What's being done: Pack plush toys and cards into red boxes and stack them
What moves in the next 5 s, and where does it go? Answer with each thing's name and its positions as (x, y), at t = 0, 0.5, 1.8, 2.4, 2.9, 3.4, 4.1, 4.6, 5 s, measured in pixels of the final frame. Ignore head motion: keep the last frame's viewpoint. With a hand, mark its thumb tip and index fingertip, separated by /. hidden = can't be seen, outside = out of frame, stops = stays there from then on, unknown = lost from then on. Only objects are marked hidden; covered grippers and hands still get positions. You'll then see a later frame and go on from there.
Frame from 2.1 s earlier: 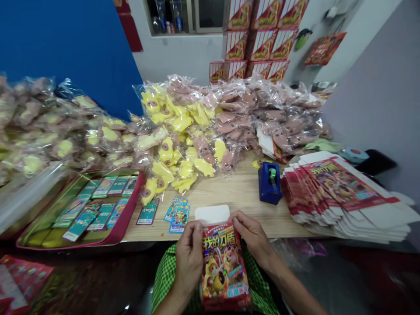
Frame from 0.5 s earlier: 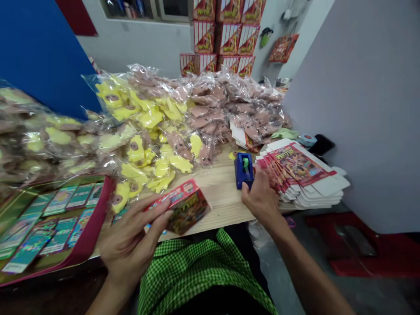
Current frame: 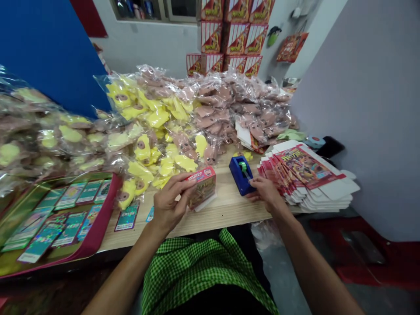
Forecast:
red printed toy box: (201, 187) (207, 188) (206, 188) (213, 205) (210, 201) (202, 195) (208, 189) (203, 207) (203, 207)
bagged brown plush toy: hidden hidden hidden (212, 152) (214, 153) (232, 181) hidden hidden hidden
left hand: (192, 188)/(197, 184) (200, 191)/(205, 187) (200, 194)/(212, 185) (211, 223)/(205, 202) (210, 225)/(203, 192) (202, 216)/(194, 183) (227, 209)/(195, 179) (126, 254)/(135, 232) (112, 239)/(124, 228)
right hand: (248, 183)/(248, 181) (247, 181)/(254, 184) (204, 191)/(218, 164) (234, 183)/(232, 178) (210, 151)/(216, 153) (236, 173)/(238, 176) (218, 176)/(217, 179) (171, 235)/(161, 229) (166, 213)/(156, 210)

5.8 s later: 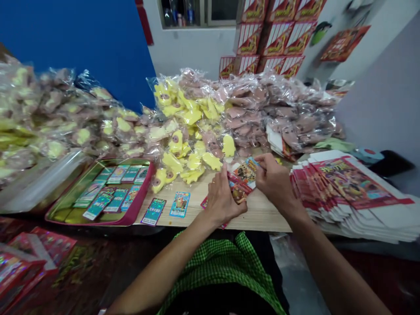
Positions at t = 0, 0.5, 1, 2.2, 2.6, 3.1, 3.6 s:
red printed toy box: (231, 192) (218, 186) (222, 190) (226, 188) (231, 187) (231, 186) (233, 182)
colorful trading cards: (247, 171) (219, 177) hidden hidden hidden hidden hidden
left hand: (244, 202)/(227, 163) (230, 190)/(200, 172) (207, 187)/(213, 184) (216, 196)/(226, 188) (229, 186)/(239, 180) (232, 187)/(239, 183) (229, 185)/(232, 177)
right hand: (260, 168)/(252, 160) (239, 185)/(234, 174) (241, 185)/(233, 179) (242, 194)/(234, 192) (282, 184)/(284, 188) (282, 196)/(288, 204) (238, 183)/(243, 162)

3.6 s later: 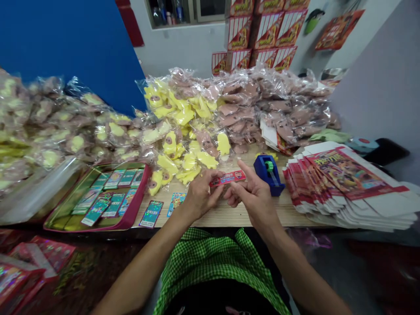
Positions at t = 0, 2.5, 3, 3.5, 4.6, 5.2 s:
red printed toy box: (229, 180) outside stops
red printed toy box: (345, 172) hidden (255, 181) (222, 223) (223, 247) (218, 264)
left hand: (222, 184)/(224, 176) outside (245, 237)/(237, 195) (229, 239)/(226, 191) (206, 210)/(208, 215) (204, 226)/(203, 224)

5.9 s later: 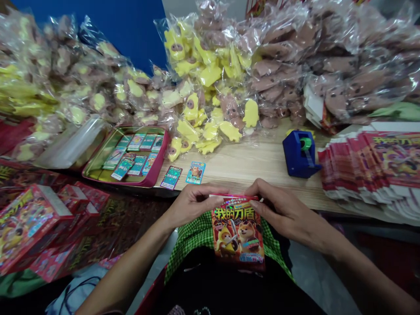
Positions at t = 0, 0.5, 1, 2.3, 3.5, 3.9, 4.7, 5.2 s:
red printed toy box: (238, 231) (245, 233) (334, 134) (282, 151) (236, 163) (231, 164) (230, 171) (230, 171)
colorful trading cards: (196, 172) (196, 172) (196, 172) (196, 172) (196, 172) (196, 172) (196, 175) (206, 164)
left hand: (227, 199)/(232, 193) (230, 212)/(240, 196) (247, 153)/(256, 146) (258, 167)/(273, 161) (167, 170)/(171, 168) (164, 186)/(165, 175) (170, 184)/(175, 186) (194, 162)/(195, 162)
right hand: (249, 199)/(251, 205) (255, 204)/(253, 205) (307, 157)/(307, 163) (266, 162)/(281, 140) (245, 164)/(240, 158) (239, 158)/(232, 156) (203, 187)/(196, 188) (219, 155)/(217, 164)

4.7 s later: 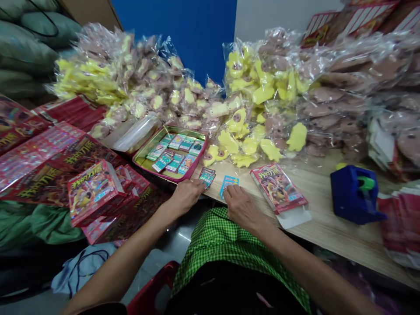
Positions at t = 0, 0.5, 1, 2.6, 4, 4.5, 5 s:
red printed toy box: (279, 189) (279, 189) (288, 192) (286, 205) (328, 186) (307, 184) (311, 188)
colorful trading cards: (229, 186) (253, 181) (372, 205) hidden hidden hidden hidden
left hand: (201, 188)/(204, 191) (240, 175)/(238, 176) (273, 208)/(311, 194) (291, 179)/(279, 172) (307, 199)/(310, 168) (285, 174)/(277, 160) (282, 175)/(283, 166)
right hand: (232, 200)/(225, 199) (266, 174)/(260, 182) (406, 204)/(392, 186) outside (335, 200)/(325, 200) unknown

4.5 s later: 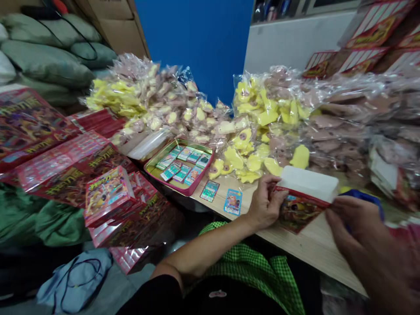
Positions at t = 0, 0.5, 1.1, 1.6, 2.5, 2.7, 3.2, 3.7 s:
red printed toy box: (303, 203) (299, 206) (303, 214) (305, 216) (322, 214) (332, 218) (338, 220) (342, 217)
left hand: (284, 192)/(277, 179) (281, 193)/(283, 185) (291, 205)/(292, 187) (293, 212)/(306, 203) (310, 212)/(324, 210) (323, 214)/(335, 214) (323, 217)/(331, 218) (327, 218)/(332, 217)

